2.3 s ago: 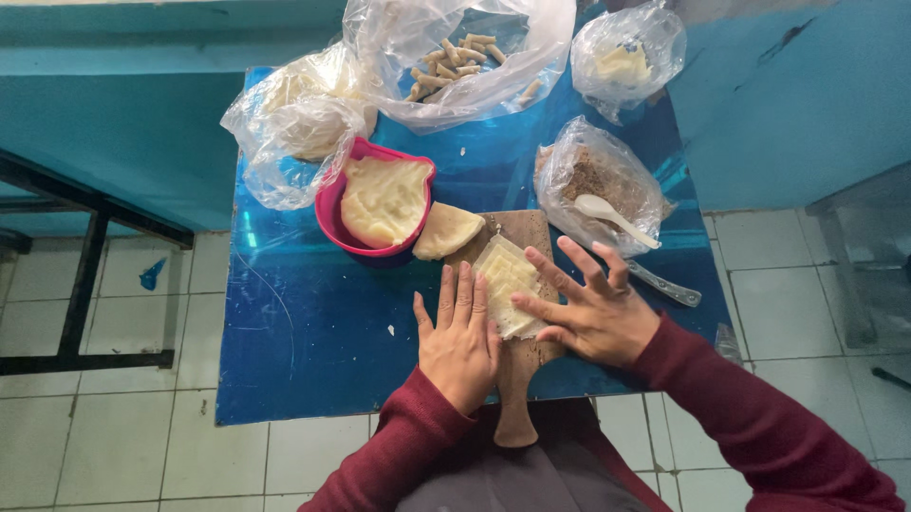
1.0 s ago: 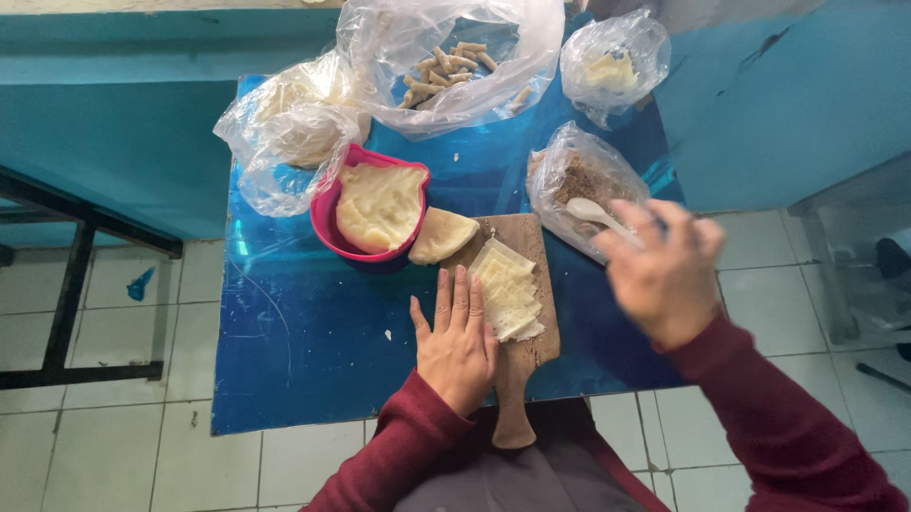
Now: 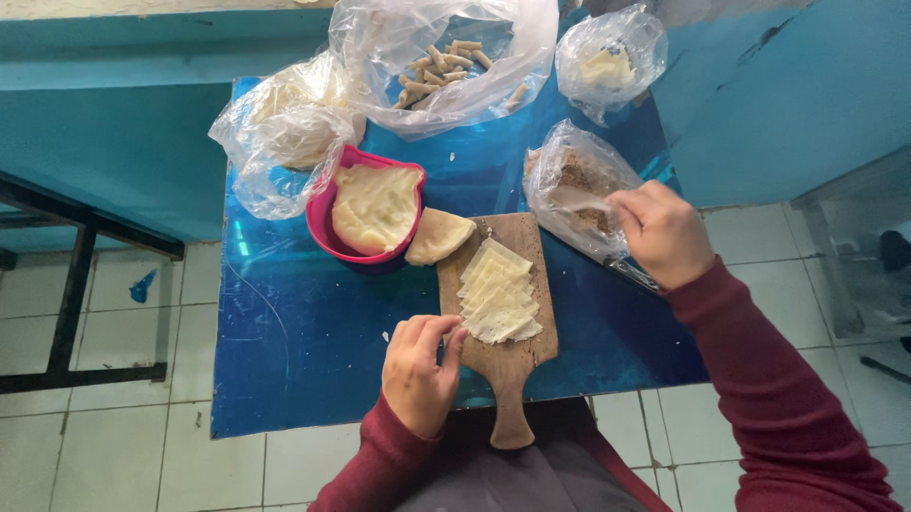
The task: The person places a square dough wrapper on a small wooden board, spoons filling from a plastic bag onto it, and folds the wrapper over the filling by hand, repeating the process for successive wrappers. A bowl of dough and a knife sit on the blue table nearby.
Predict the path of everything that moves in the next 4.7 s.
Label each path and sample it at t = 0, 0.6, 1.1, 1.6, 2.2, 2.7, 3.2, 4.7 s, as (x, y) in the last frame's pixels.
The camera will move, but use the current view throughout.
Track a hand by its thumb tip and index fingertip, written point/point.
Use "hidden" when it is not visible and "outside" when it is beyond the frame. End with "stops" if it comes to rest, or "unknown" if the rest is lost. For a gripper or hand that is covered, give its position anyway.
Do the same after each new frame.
white plastic spoon: (598, 206) (577, 211) (609, 221) (531, 310) (532, 317) (591, 198) stops
left hand: (462, 332)/(454, 323) (474, 333)/(461, 326) (478, 330)/(461, 324) (482, 327)/(468, 328) (483, 326)/(474, 314) (487, 324)/(483, 302) (493, 330)/(490, 301) (489, 336)/(497, 315)
right hand: (616, 208)/(612, 198) (595, 200)/(595, 196) (654, 228)/(644, 229) (579, 335)/(568, 315) (594, 342)/(568, 330) (618, 245)/(640, 223) (529, 331)/(537, 327) (516, 333)/(515, 294)

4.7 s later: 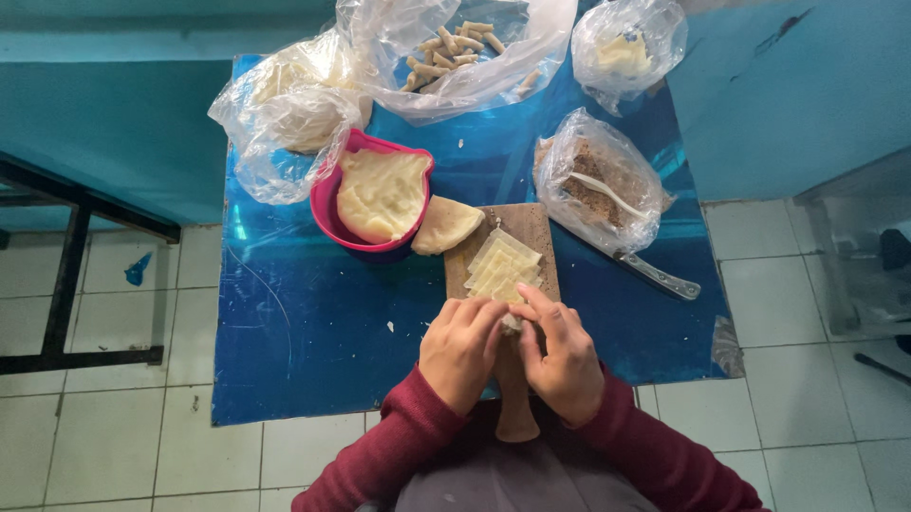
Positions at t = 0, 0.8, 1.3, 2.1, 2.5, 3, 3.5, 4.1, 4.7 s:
thin dough wrapper: (511, 319) (514, 308) (511, 301) (510, 293) (510, 291) (507, 286) (498, 281) (515, 181) (457, 81)
left hand: (495, 328)/(504, 306) (499, 322)/(495, 312) (495, 315)/(498, 302) (491, 307)/(493, 303) (490, 306)/(495, 296) (486, 304)/(494, 291) (494, 295)/(488, 274) (497, 294)/(489, 275) (496, 289)/(490, 282)
right hand: (522, 325)/(524, 286) (524, 314)/(530, 306) (526, 311)/(523, 303) (526, 305)/(520, 297) (524, 302)/(520, 294) (523, 294)/(516, 283) (514, 288)/(513, 276) (509, 184)/(525, 174) (607, 196)/(616, 193)

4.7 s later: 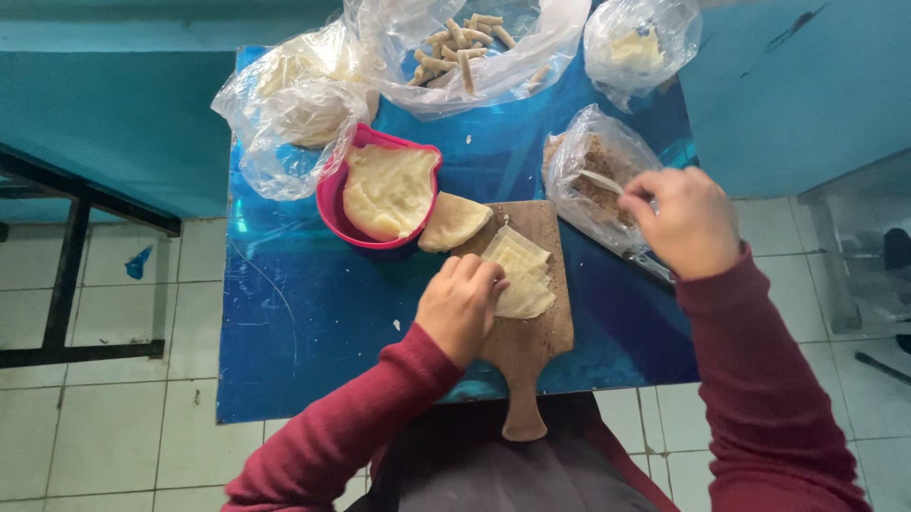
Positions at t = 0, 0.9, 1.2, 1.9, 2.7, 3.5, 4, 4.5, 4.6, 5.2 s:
white plastic spoon: (609, 185) (611, 202) (603, 201) (586, 244) (570, 273) (603, 204) stops
left hand: (505, 287)/(499, 280) (504, 43)/(495, 13) outside (490, 303)/(472, 295) (495, 304)/(486, 297) (506, 307)/(513, 280) (502, 308)/(510, 291) (505, 321)/(511, 300) (514, 325)/(511, 299) (511, 291)/(501, 279)
right hand: (618, 194)/(627, 191) (643, 187)/(630, 185) (623, 185)/(611, 185) (633, 245)/(617, 242) (616, 302)/(608, 297) (540, 302)/(551, 297) (528, 302)/(539, 286) (534, 319)/(524, 295) (533, 314)/(523, 296) (522, 291)/(535, 287)

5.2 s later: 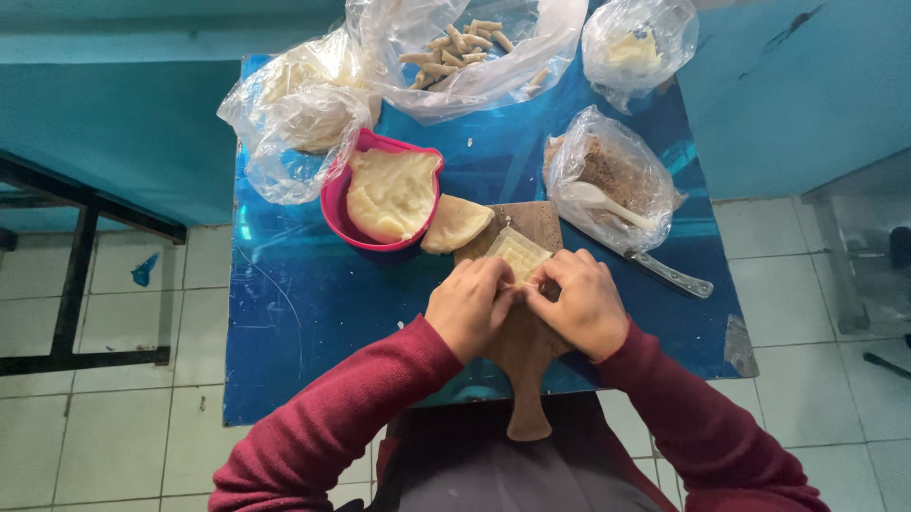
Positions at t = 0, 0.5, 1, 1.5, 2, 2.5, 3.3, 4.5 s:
thin dough wrapper: (520, 289) (519, 288) (519, 281) (518, 277) (516, 271) (507, 266) (515, 172) hidden
stack of square dough wrappers: (520, 259) (520, 259) (520, 259) (520, 259) (520, 259) (520, 259) (520, 259) (527, 285)
left hand: (516, 291)/(505, 279) (505, 303)/(505, 292) (498, 287)/(503, 282) (494, 286)/(499, 277) (492, 293)/(498, 278) (502, 282)/(500, 253) (508, 283)/(487, 259) (517, 282)/(523, 246)
right hand: (527, 291)/(539, 287) (533, 301)/(529, 288) (533, 279)/(532, 274) (533, 279)/(529, 273) (531, 272)/(525, 265) (526, 267)/(516, 256) (509, 176)/(514, 171) (636, 207)/(632, 197)

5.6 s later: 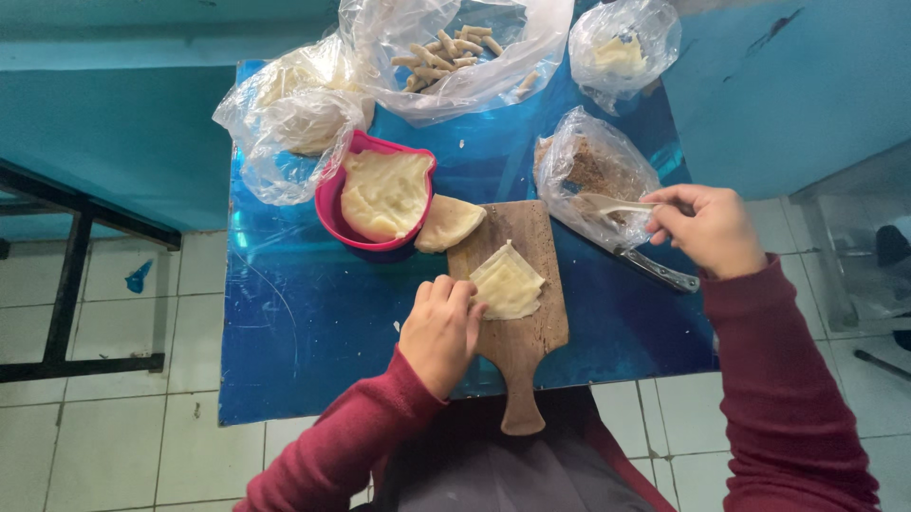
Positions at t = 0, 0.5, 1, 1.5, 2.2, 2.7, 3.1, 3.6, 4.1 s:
white plastic spoon: (618, 206) (621, 197) (637, 193) (590, 245) (535, 295) (569, 263) (596, 194) stops
left hand: (482, 306)/(471, 296) (484, 308)/(472, 297) (484, 307)/(477, 301) (487, 306)/(474, 299) (482, 306)/(470, 302) (488, 302)/(486, 281) (492, 302)/(501, 272) (499, 309)/(492, 287) (501, 310)/(502, 305)
right hand: (653, 207)/(640, 198) (650, 186)/(643, 183) (680, 182)/(671, 180) (648, 240)/(635, 235) (586, 313)/(574, 300) (624, 276)/(616, 265) (636, 231)/(659, 211) (534, 310)/(542, 306) (525, 307)/(545, 291)

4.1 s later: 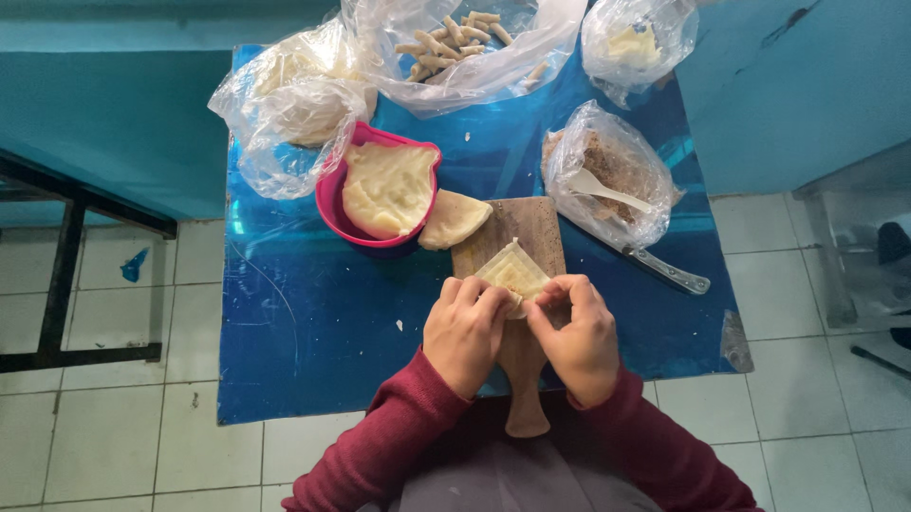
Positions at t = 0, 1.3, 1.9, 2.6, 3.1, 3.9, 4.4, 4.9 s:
left hand: (505, 308)/(507, 302) (487, 330)/(509, 301) (503, 300)/(501, 297) (500, 286)/(498, 289) (499, 284)/(497, 288) (507, 294)/(496, 293) (492, 290)/(496, 287) (491, 294)/(492, 288)
right hand: (530, 305)/(551, 289) (553, 306)/(540, 297) (532, 297)/(531, 285) (540, 327)/(509, 298) (546, 323)/(517, 293) (521, 293)/(530, 290) (526, 293)/(520, 286) (521, 295)/(520, 288)

